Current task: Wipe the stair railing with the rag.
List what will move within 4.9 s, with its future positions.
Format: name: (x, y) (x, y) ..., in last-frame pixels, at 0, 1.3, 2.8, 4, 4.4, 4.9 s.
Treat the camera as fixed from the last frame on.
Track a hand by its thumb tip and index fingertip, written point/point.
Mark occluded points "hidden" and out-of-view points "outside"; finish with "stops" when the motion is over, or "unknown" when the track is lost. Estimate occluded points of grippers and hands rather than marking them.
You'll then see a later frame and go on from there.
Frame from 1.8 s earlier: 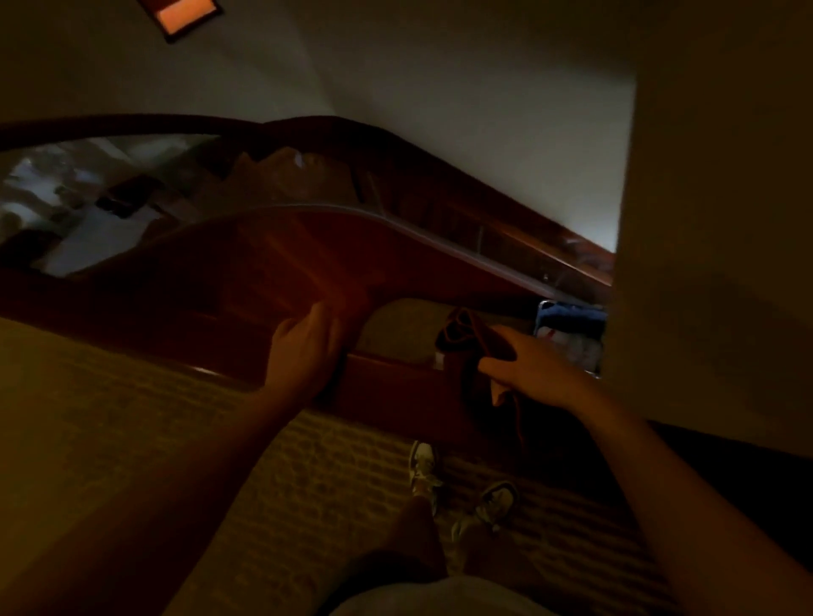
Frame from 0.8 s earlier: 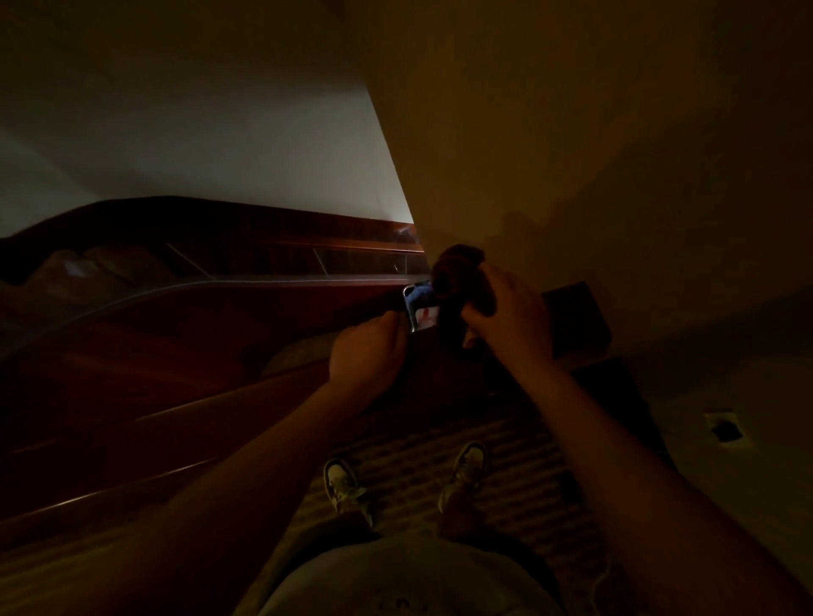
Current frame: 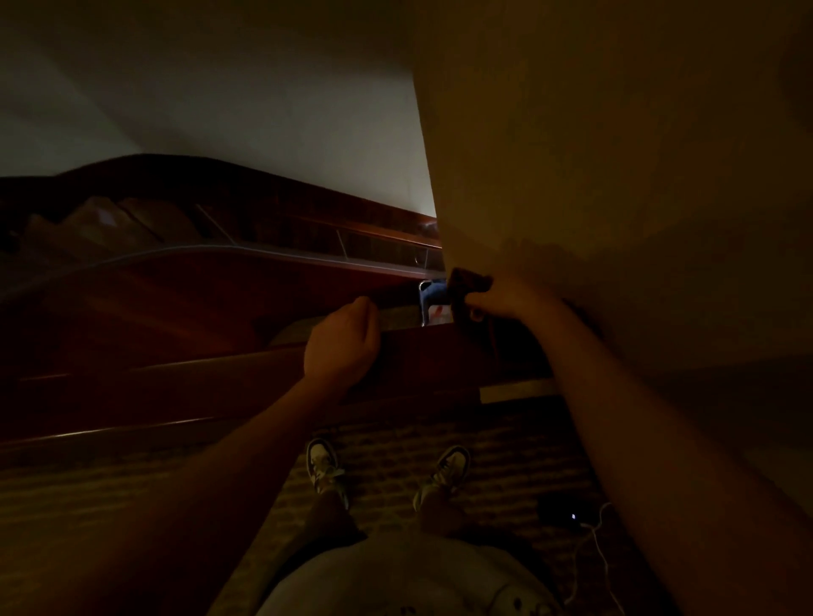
dark brown rag: (473, 295) (384, 300) outside (357, 340) (467, 456) (551, 390)
left hand: (373, 305)/(372, 322) (242, 306)/(244, 325) outside (319, 345)/(334, 338) (446, 375)/(469, 332) (431, 342)/(462, 323)
right hand: (462, 304)/(475, 297) (378, 312)/(400, 291) outside (352, 362)/(390, 334) (501, 479)/(540, 499) (538, 369)/(572, 398)

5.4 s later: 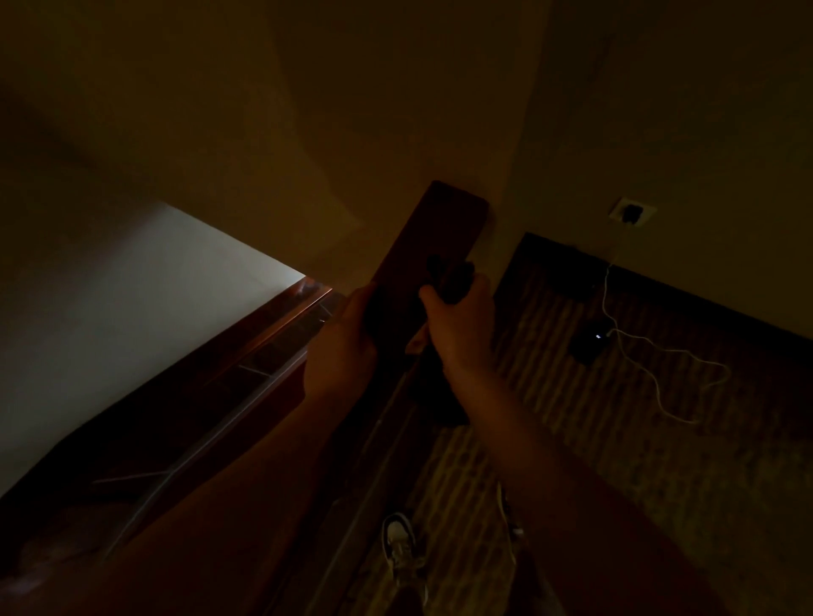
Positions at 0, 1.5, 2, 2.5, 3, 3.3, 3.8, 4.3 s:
dark brown rag: (447, 290) (338, 472) (340, 475) (380, 406) (434, 283) (406, 348) (307, 505) (231, 508)
left hand: (371, 318)/(372, 277) (275, 438)/(282, 414) (256, 480)/(264, 463) (256, 472)/(263, 458) (254, 468)/(260, 452) (254, 472)/(258, 466) (214, 503)/(220, 475) outside
right hand: (419, 280)/(457, 270) (301, 476)/(369, 427) (306, 480)/(360, 434) (348, 413)/(394, 377) (405, 293)/(452, 268) (375, 358)/(408, 322) (259, 567)/(254, 512) (181, 594)/(154, 525)

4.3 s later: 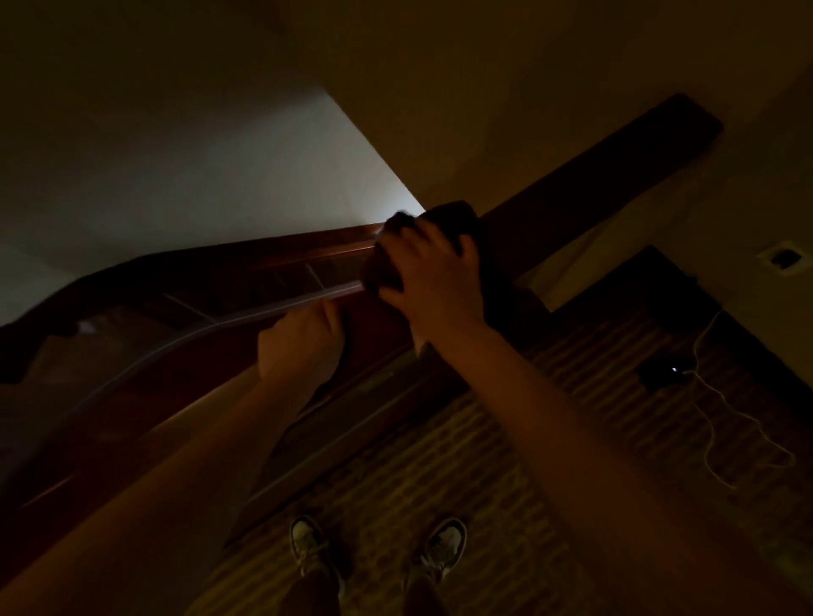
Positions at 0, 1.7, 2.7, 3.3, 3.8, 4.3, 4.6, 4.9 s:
dark brown rag: (438, 241) (417, 337) (302, 410) (258, 496) (230, 526) outside outside outside
left hand: (331, 310)/(323, 308) (337, 306)/(339, 300) (207, 391)/(224, 379) (217, 524)/(248, 478) (169, 443)/(154, 462) outside outside (74, 552)/(133, 511)
right hand: (377, 283)/(380, 226) (385, 324)/(431, 319) (250, 388)/(311, 384) (253, 458)/(284, 435) (258, 562)/(300, 525) outside/(271, 615) outside outside

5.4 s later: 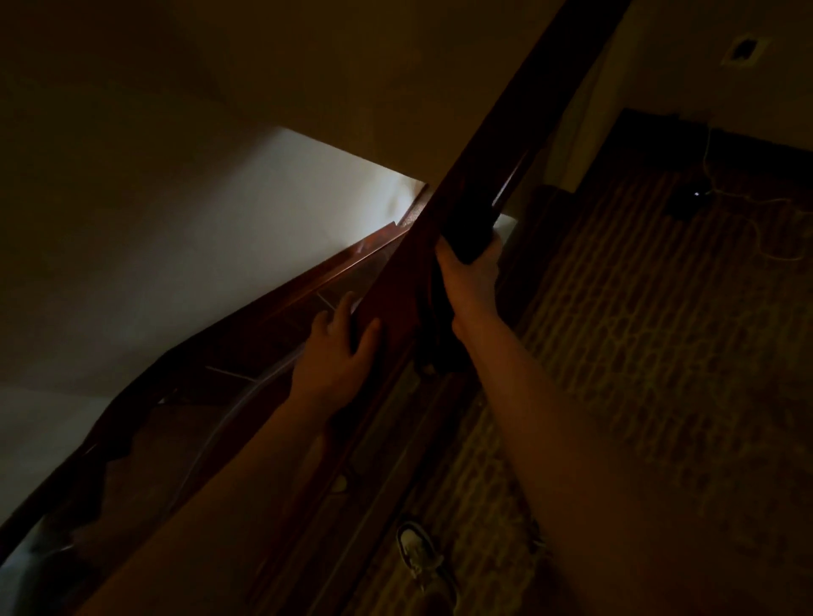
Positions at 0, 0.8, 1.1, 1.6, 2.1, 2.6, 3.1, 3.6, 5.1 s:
dark brown rag: (464, 244) (471, 244) (465, 254) (452, 280) (426, 320) (402, 362) (361, 424) (311, 500) outside
left hand: (376, 321)/(350, 291) (367, 323)/(359, 293) (362, 322)/(359, 295) (355, 321)/(357, 294) (298, 402)/(309, 382) (256, 463)/(266, 436) (255, 463)/(265, 444) (223, 466)/(244, 450) outside
right hand: (433, 233)/(483, 225) (444, 254)/(499, 243) (432, 264)/(485, 252) (417, 288)/(473, 274) (395, 328)/(440, 316) (359, 371)/(420, 351) (324, 443)/(373, 414) (270, 534)/(325, 490) outside

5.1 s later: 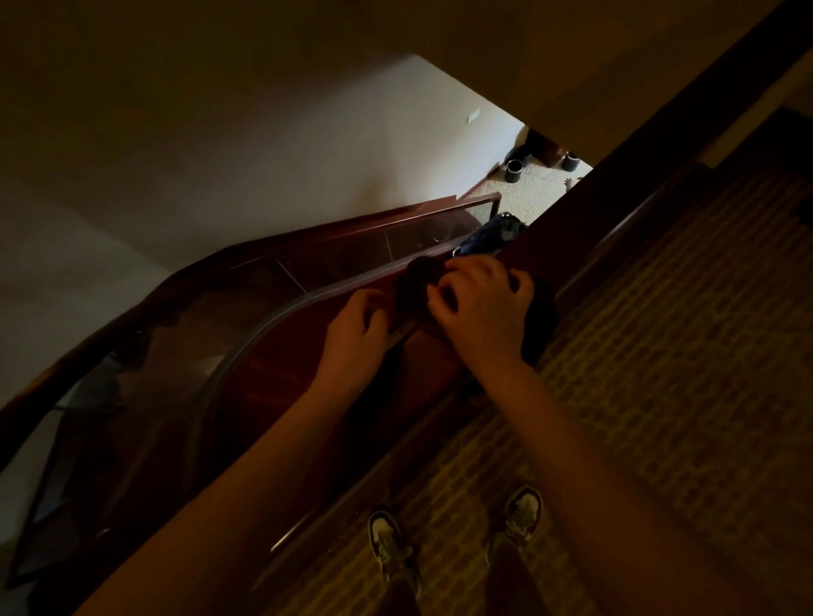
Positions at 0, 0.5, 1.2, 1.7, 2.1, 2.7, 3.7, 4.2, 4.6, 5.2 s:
dark brown rag: (464, 286) (538, 294) (507, 355) (548, 311) (485, 365) (378, 453) (348, 474) (306, 491) (245, 474) (280, 576)
left hand: (380, 304)/(390, 292) (456, 304)/(461, 280) (444, 305)/(442, 308) (448, 304)/(442, 306) (434, 299)/(437, 310) (310, 438)/(309, 426) (130, 522)/(148, 533) (75, 572)/(97, 551) (174, 562)/(204, 509) (213, 541)/(235, 486)
right hand: (431, 287)/(442, 290) (505, 297)/(554, 285) (474, 344)/(530, 353) (512, 307)/(555, 314) (447, 359)/(492, 367) (336, 445)/(404, 448) (224, 446)/(264, 439) (200, 476)/(237, 459) (227, 500)/(255, 463) (253, 594)/(305, 569)

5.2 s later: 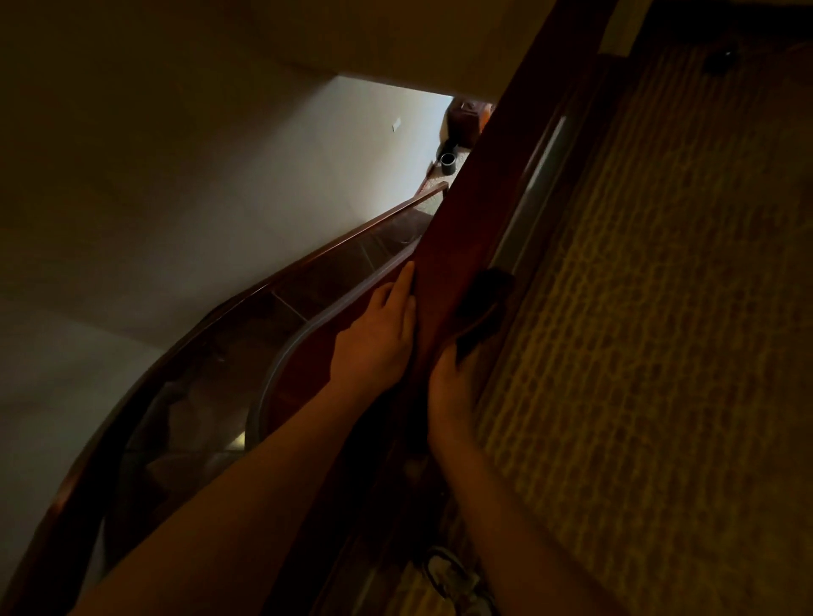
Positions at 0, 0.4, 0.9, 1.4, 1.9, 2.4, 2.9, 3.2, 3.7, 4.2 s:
dark brown rag: (473, 324) (517, 231) (445, 363) (367, 513) (319, 506) (301, 588) (293, 593) (252, 572) outside outside
left hand: (413, 295)/(409, 254) (415, 292)/(413, 253) (402, 291)/(403, 258) (306, 475)/(313, 457) (236, 487)/(258, 473) outside outside outside outside outside
right hand: (462, 333)/(487, 322) (488, 221)/(519, 228) (409, 364)/(460, 342) (312, 534)/(384, 477) (286, 534)/(288, 492) outside (158, 615)/(207, 595) (238, 594)/(266, 536) outside outside

